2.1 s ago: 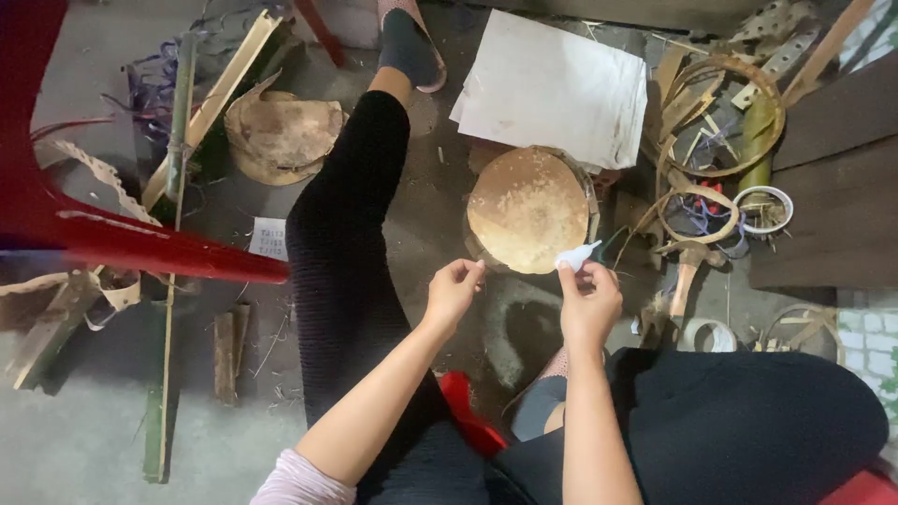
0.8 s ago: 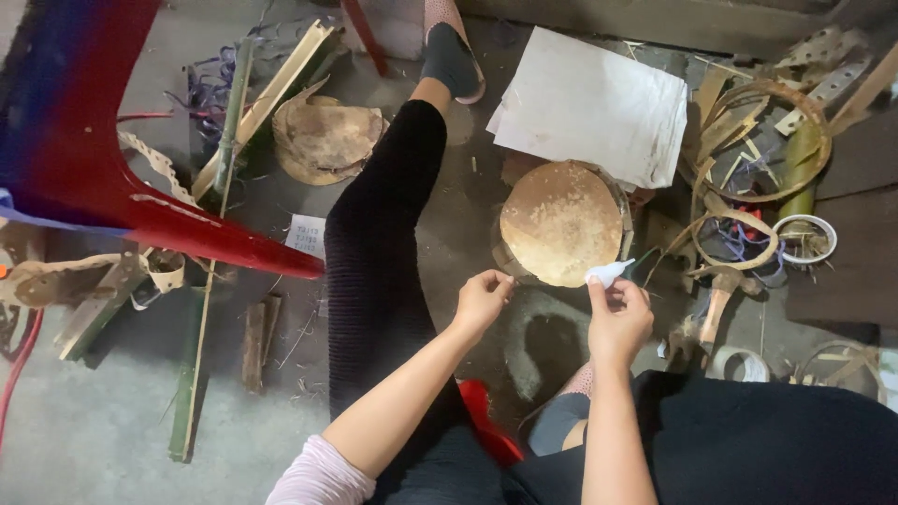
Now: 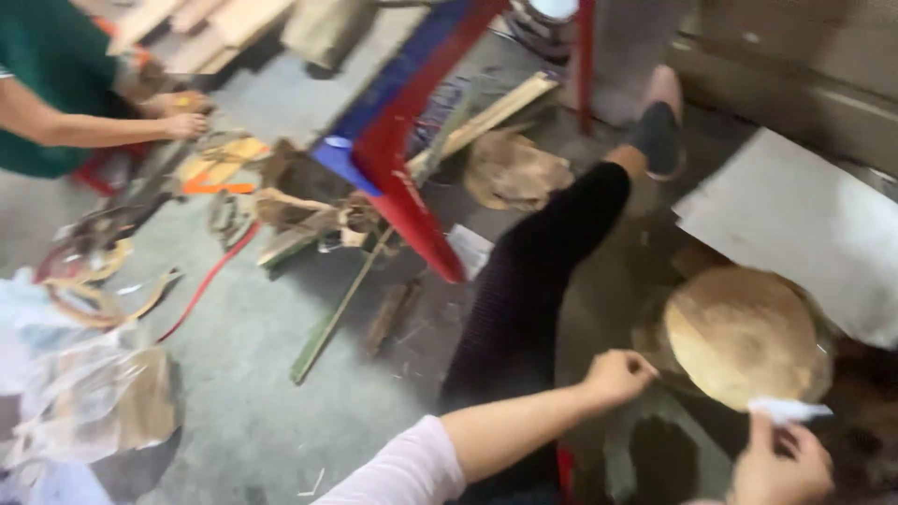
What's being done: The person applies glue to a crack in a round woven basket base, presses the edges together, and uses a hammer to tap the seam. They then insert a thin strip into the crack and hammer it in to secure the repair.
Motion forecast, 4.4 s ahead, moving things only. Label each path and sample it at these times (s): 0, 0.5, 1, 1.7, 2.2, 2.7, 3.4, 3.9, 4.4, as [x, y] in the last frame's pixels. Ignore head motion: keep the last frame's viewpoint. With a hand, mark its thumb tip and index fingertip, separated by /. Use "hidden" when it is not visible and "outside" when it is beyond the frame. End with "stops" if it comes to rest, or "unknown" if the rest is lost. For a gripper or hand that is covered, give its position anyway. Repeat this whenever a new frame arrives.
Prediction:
small white glue bottle: [786, 411] [791, 411] [797, 408] [797, 403] [802, 402] [819, 402] [808, 398] [817, 417] [819, 433]
small plastic cup of nails: hidden hidden hidden [28, 48] [28, 48] [61, 256] [405, 293] [513, 190] [499, 233]
left hand: [648, 378]/[651, 380] [649, 376]/[645, 386] [656, 369]/[641, 387] [359, 259]/[374, 259] [153, 250]/[186, 264] [97, 246]/[108, 244] [399, 319]/[417, 298] [501, 215]/[509, 209] [470, 246]/[519, 254]
right hand: [763, 417]/[782, 430] [769, 409]/[794, 422] [775, 404]/[799, 421] [775, 400]/[803, 417] [797, 379]/[825, 391] [808, 378]/[835, 389] [786, 406]/[806, 419] [795, 423]/[812, 436] [794, 442]/[815, 449]

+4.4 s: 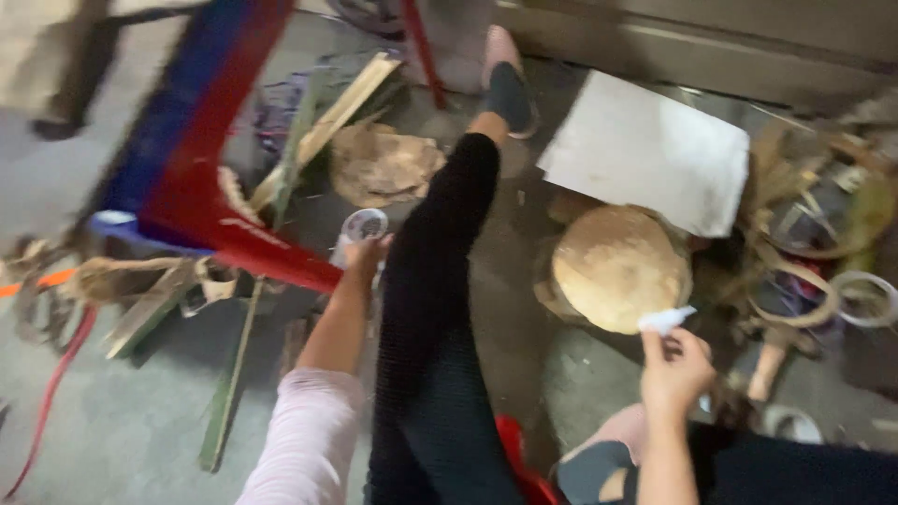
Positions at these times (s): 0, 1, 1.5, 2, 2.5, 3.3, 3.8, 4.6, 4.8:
small white glue bottle: [664, 320] [683, 327] [712, 333] [720, 335] [752, 333] [764, 341] [766, 343] [761, 344] [757, 343]
round tan cracked disc: [617, 269] [617, 269] [617, 269] [617, 269] [619, 260] [652, 231] [615, 256] [632, 217] [622, 252]
small plastic cup of nails: [365, 230] [397, 237] stops
left hand: [342, 253]/[394, 243] [453, 337]/[358, 259] unknown
right hand: [650, 335]/[665, 334] [664, 333]/[678, 341] [693, 337]/[702, 345] [699, 342]/[713, 349] [723, 333]/[735, 339] [735, 336]/[746, 342] stops

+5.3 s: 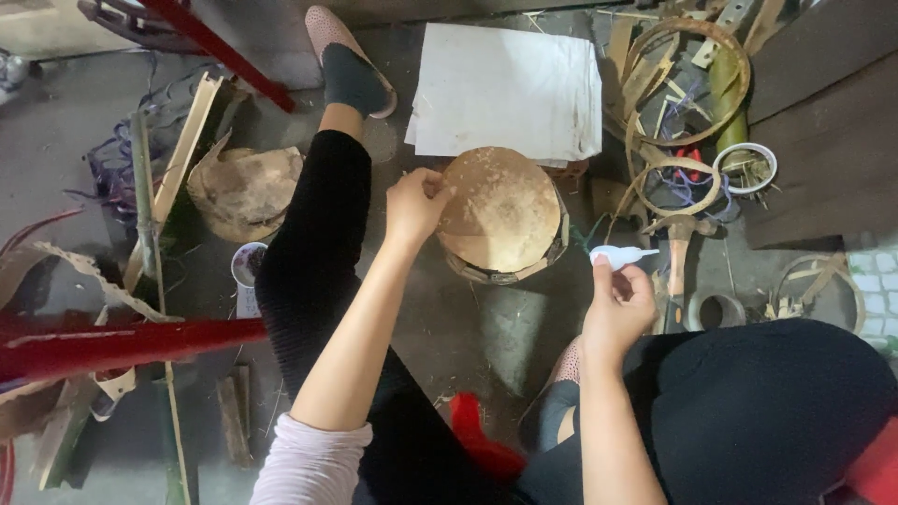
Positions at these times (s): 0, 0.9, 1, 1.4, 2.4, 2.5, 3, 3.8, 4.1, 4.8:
small white glue bottle: [619, 255] [620, 256] [614, 260] [567, 275] [595, 261] [597, 259] [583, 265] [611, 268] [611, 264] [580, 271]
round tan cracked disc: [498, 209] [500, 224] [498, 232] [497, 229] [498, 230] [501, 226] [480, 236] [500, 215] [520, 215] [519, 233]
left hand: [453, 189]/[439, 181] [445, 222]/[445, 228] [449, 223]/[441, 223] [444, 235]/[425, 229] [454, 224]/[429, 225] [469, 231]/[445, 223] [447, 280]/[426, 279] [483, 189]/[487, 154] [518, 177]/[539, 159] [474, 281]/[464, 248]
right hand: [600, 261]/[612, 262] [599, 262]/[611, 262] [594, 265]/[606, 266] [561, 292]/[569, 287] [590, 274]/[595, 268] [591, 273]/[596, 267] [585, 281]/[588, 270] [622, 274]/[619, 269] [621, 271]/[618, 268] [585, 272]/[589, 271]

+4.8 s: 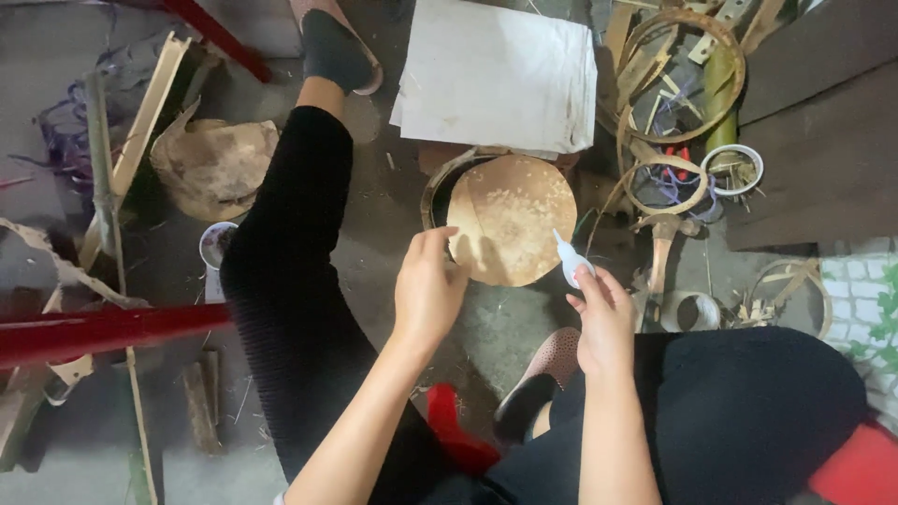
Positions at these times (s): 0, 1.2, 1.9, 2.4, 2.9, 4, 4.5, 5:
small white glue bottle: [572, 262] [641, 255] [638, 256] [576, 266] [513, 284] [500, 286] [494, 282] [490, 282]
round tan cracked disc: [512, 220] [472, 185] [505, 180] [495, 225] [490, 229] stops
left hand: [465, 270]/[456, 234] [401, 206]/[402, 200] [491, 239]/[485, 220] [435, 278]/[427, 270] [447, 283]/[422, 262] [447, 284]/[423, 273] stops
right hand: [577, 265]/[581, 262] [656, 266]/[650, 272] [654, 264]/[645, 269] [584, 273]/[583, 268] [519, 290]/[522, 284] [501, 290]/[506, 285] [496, 286]/[499, 281] [491, 287]/[495, 281]

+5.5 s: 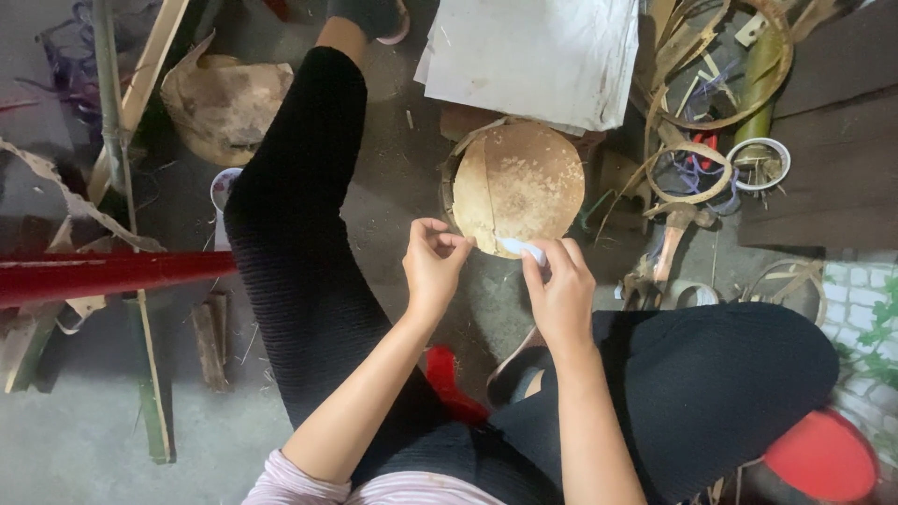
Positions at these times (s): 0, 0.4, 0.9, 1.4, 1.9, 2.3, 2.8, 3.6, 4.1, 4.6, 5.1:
small white glue bottle: [523, 250] [527, 255] [529, 256] [557, 239] [530, 227] [508, 223] [559, 216] [539, 242] [526, 249] stops
left hand: [470, 240]/[445, 227] [470, 237]/[445, 225] [471, 238]/[447, 224] [469, 236]/[450, 223] [467, 234]/[445, 218] [467, 232]/[444, 217] [467, 231]/[443, 217] [462, 216]/[438, 205] [464, 214]/[440, 196] stops
right hand: [523, 252]/[529, 249] [527, 257]/[532, 254] [530, 260]/[536, 255] [555, 255]/[560, 243] [519, 243]/[530, 239] [500, 240]/[516, 238] [546, 235]/[559, 232] [540, 258]/[548, 248] [532, 259]/[538, 249] stops

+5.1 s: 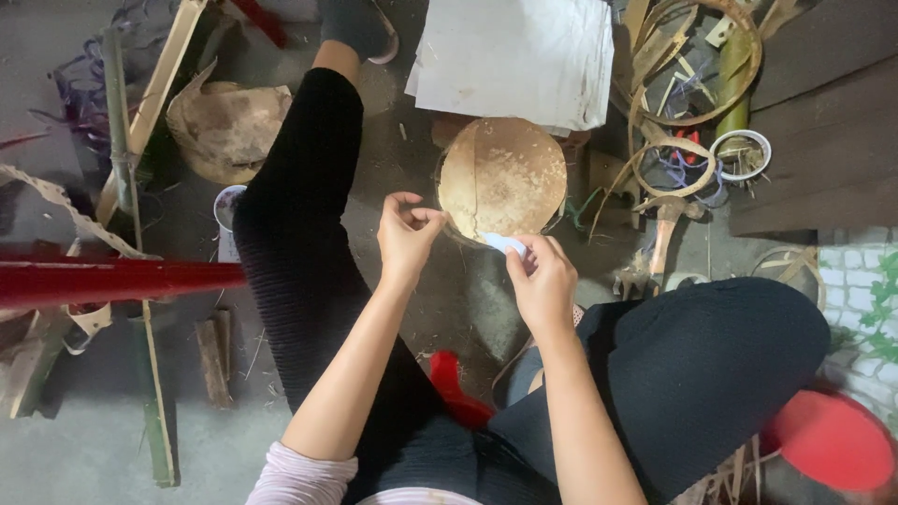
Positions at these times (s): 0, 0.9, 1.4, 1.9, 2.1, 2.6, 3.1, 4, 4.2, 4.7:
small white glue bottle: [504, 244] [530, 221] [486, 205] [485, 206] [486, 205] [487, 208] [491, 211] [509, 215] [495, 218] [489, 226]
left hand: [444, 217]/[420, 199] [398, 224]/[379, 216] [413, 223]/[397, 212] [408, 225]/[389, 213] [409, 225]/[390, 213] [411, 225]/[394, 212] [410, 226]/[393, 213] [445, 217]/[427, 200] [443, 232]/[422, 212] [441, 238]/[419, 219]
right hand: [508, 252]/[515, 243] [524, 237]/[533, 228] [480, 225]/[494, 214] [479, 224]/[493, 215] [479, 223]/[493, 216] [479, 227]/[495, 221] [482, 227]/[497, 223] [499, 231]/[512, 230] [488, 234]/[501, 233] [483, 243]/[499, 238]

